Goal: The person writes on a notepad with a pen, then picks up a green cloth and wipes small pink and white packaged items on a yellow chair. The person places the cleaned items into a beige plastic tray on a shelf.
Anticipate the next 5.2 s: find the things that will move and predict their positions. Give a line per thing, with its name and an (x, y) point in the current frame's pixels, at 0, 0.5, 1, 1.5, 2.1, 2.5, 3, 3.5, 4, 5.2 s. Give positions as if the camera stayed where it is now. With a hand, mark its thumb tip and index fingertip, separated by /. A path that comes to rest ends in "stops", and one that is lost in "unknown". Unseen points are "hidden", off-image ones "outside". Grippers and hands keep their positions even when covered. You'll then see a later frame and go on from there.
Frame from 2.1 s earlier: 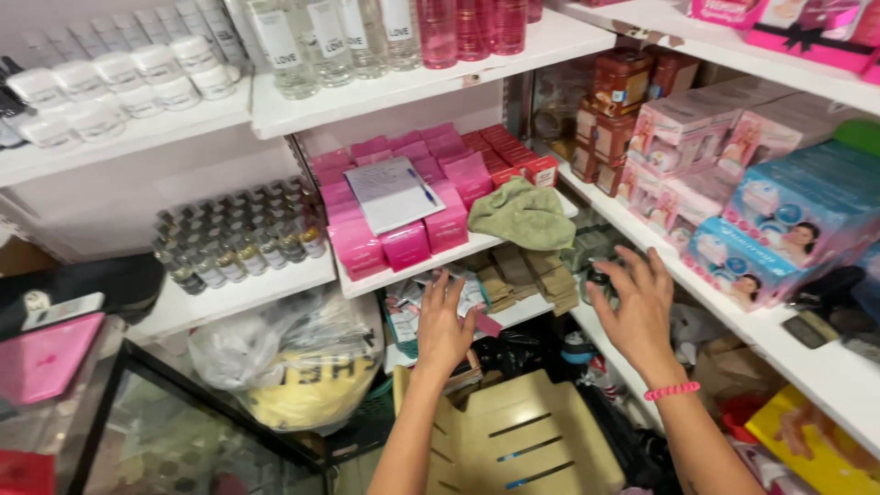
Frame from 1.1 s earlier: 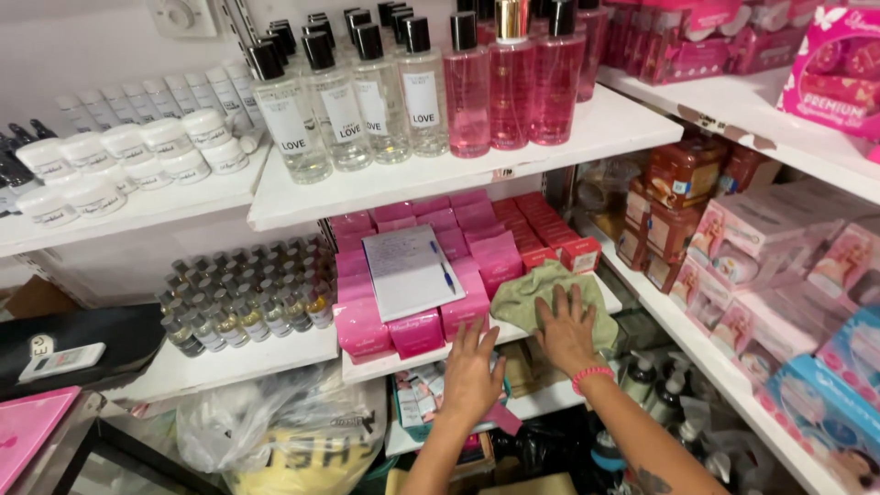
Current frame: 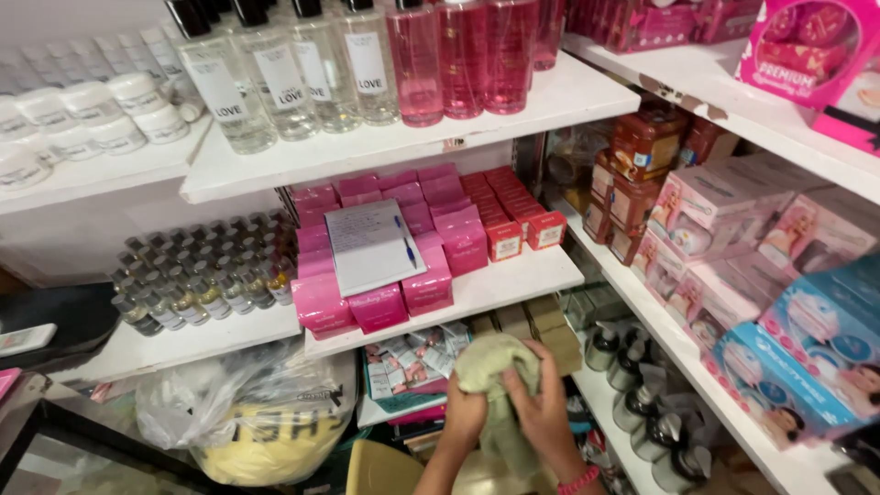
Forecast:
green cloth: (498, 385) (485, 400) (390, 448) (501, 471) outside outside outside stops
left hand: (493, 371)/(494, 348) (447, 376)/(444, 356) (367, 433)/(375, 413) outside/(489, 455) outside outside outside outside outside outside
right hand: (508, 373)/(520, 344) (521, 418)/(522, 393) outside/(408, 442) outside/(521, 460) outside outside outside outside outside outside

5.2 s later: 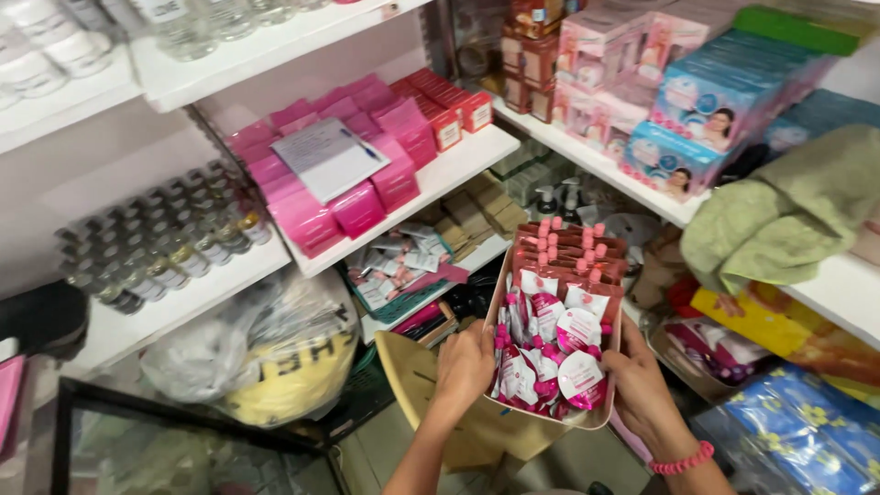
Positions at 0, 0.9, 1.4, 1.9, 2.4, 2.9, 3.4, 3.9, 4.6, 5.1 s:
beige plastic tray: (555, 337) (523, 296) (518, 308) (500, 324) (511, 365) (520, 389) (529, 391) (526, 372) (522, 373) (521, 379)
pile of pink and white sachets: (555, 323) (526, 267) (531, 262) (500, 280) (496, 309) (499, 311) (496, 306) (493, 273) (486, 253) (486, 253)
left hand: (490, 327)/(492, 333) (476, 324)/(478, 329) (479, 344)/(480, 350) (469, 359)/(467, 365) (487, 394)/(487, 403) (512, 412)/(501, 420) (514, 421)/(511, 426) (495, 370)/(495, 384) (490, 364)/(495, 388) (490, 356)/(496, 383)
right hand: (600, 364)/(603, 304) (544, 303)/(547, 255) (545, 368)/(532, 344) (535, 375)/(523, 362) (541, 398)/(530, 388) (549, 395)/(540, 390) (544, 379)/(534, 373) (533, 363)/(525, 366) (529, 365)/(514, 361) (534, 373)/(522, 367)

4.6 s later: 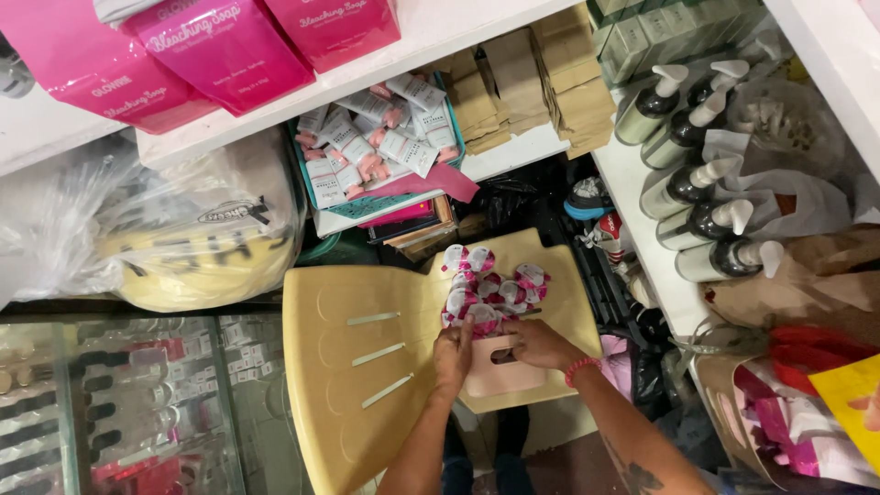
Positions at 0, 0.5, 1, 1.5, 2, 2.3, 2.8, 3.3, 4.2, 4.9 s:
beige plastic tray: (500, 364) (497, 365) (502, 360) (503, 349) (490, 354) (493, 357) (499, 339) (492, 330) (512, 291) (517, 295)
left hand: (468, 318)/(465, 342) (471, 308)/(470, 334) (474, 317)/(471, 317) (502, 357)/(468, 308) (485, 344)/(466, 308) (482, 341)/(471, 314) (492, 315)/(486, 292) (495, 312)/(485, 288) (453, 325)/(445, 285) (454, 409)/(422, 318)
right hand: (516, 347)/(499, 331) (520, 350)/(508, 333) (533, 356)/(521, 350) (538, 331)/(529, 315) (533, 331)/(540, 317) (519, 346)/(543, 328) (530, 325)/(529, 313) (546, 326)/(551, 311) (550, 344)/(585, 321) (567, 393)/(605, 377)

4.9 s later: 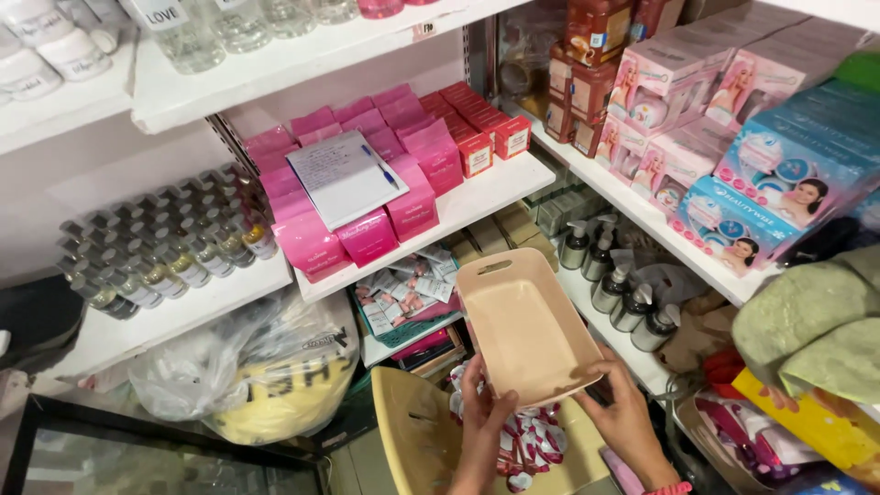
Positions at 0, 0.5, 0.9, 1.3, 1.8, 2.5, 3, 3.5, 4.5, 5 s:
beige plastic tray: (528, 327) (553, 255) (549, 187) (525, 128) (487, 105) (552, 169) (554, 173) (515, 159) (517, 173) (517, 173)
left hand: (510, 394)/(478, 353) (518, 331)/(498, 302) (524, 249)/(500, 235) (514, 202)/(484, 184) (493, 181)/(463, 162) (499, 196)/(478, 194) (535, 215)/(506, 206) (489, 212)/(466, 196) (500, 246)/(457, 219) (547, 309)/(520, 283)
right hand: (576, 392)/(592, 370) (595, 318)/(614, 305) (590, 246)/(610, 233) (557, 178)/(575, 161) (512, 135)/(523, 110) (603, 211)/(604, 197) (576, 225)/(585, 209) (506, 219)/(498, 200) (523, 238)/(551, 177) (618, 294)/(640, 262)

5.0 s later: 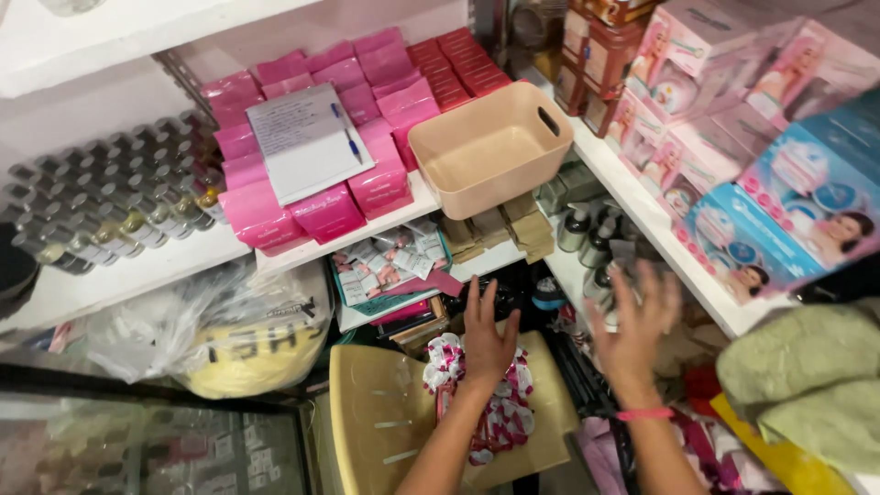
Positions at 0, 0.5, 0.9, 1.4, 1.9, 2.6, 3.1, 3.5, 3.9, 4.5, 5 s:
green cloth: (804, 388) (818, 349) (738, 341) (542, 354) (571, 389) (554, 399) (555, 401) (559, 400) (537, 373) (483, 355) (497, 320)
pink and white sachet: hidden hidden hidden hidden hidden hidden hidden hidden (508, 379) (494, 364) (477, 348)
left hand: (514, 310)/(488, 280) (569, 351)/(556, 318) (592, 322)/(615, 315) (512, 340)/(523, 344) (505, 392)/(504, 387) (519, 389)/(517, 371) (528, 399)/(533, 384) (528, 392)/(529, 386) (505, 360)/(511, 359) (472, 345)/(493, 339) (452, 327)/(479, 313)
right hand: (593, 303)/(622, 272) outside (686, 381)/(721, 355) (547, 352)/(546, 329) (573, 383)/(577, 373) (559, 391)/(562, 380) (559, 395)/(563, 385) (563, 394)/(565, 385) (544, 379)/(548, 369) (493, 372)/(501, 344) (498, 332)/(508, 309)

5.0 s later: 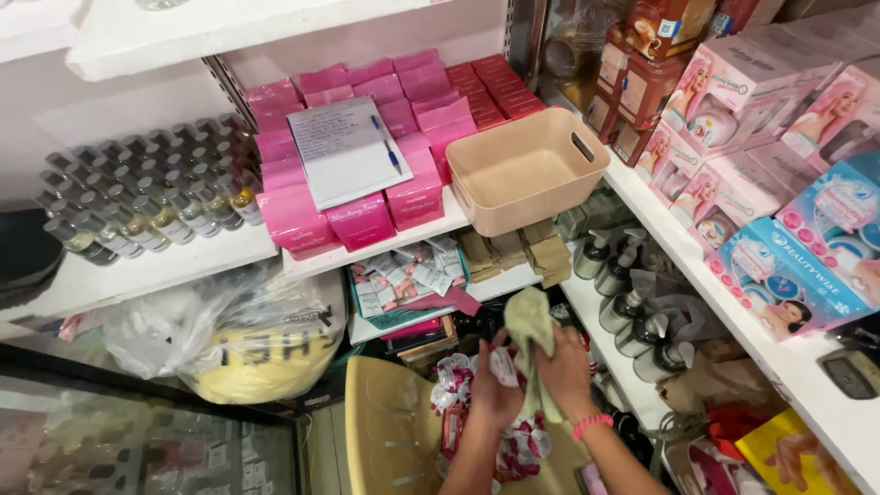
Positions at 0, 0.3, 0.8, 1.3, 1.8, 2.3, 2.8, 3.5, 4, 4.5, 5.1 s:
green cloth: (531, 337) (511, 337) (510, 340) (513, 339) (531, 324) (581, 238) (555, 213) (556, 317) (519, 393) (522, 397) (519, 386)
pink and white sachet: (503, 366) (503, 356) (500, 353) (496, 350) (505, 312) (502, 193) (489, 198) stops
left hand: (482, 341)/(509, 329) (487, 335)/(509, 323) (489, 324)/(512, 314) (480, 319)/(511, 314) (504, 300)/(510, 298) (500, 190)/(492, 189) (491, 206)/(476, 185) (476, 360)/(470, 349) (490, 397)/(482, 386) (489, 389)/(483, 388) (503, 396)/(520, 389)
right hand: (530, 349)/(541, 327) (521, 363)/(524, 329) (521, 359)/(523, 322) (524, 360)/(529, 325) (518, 320)/(521, 303) (574, 233)/(588, 216) (545, 228)/(551, 211) (551, 332)/(561, 318) (518, 398)/(525, 383) (521, 404)/(524, 392) (524, 424)/(520, 397)

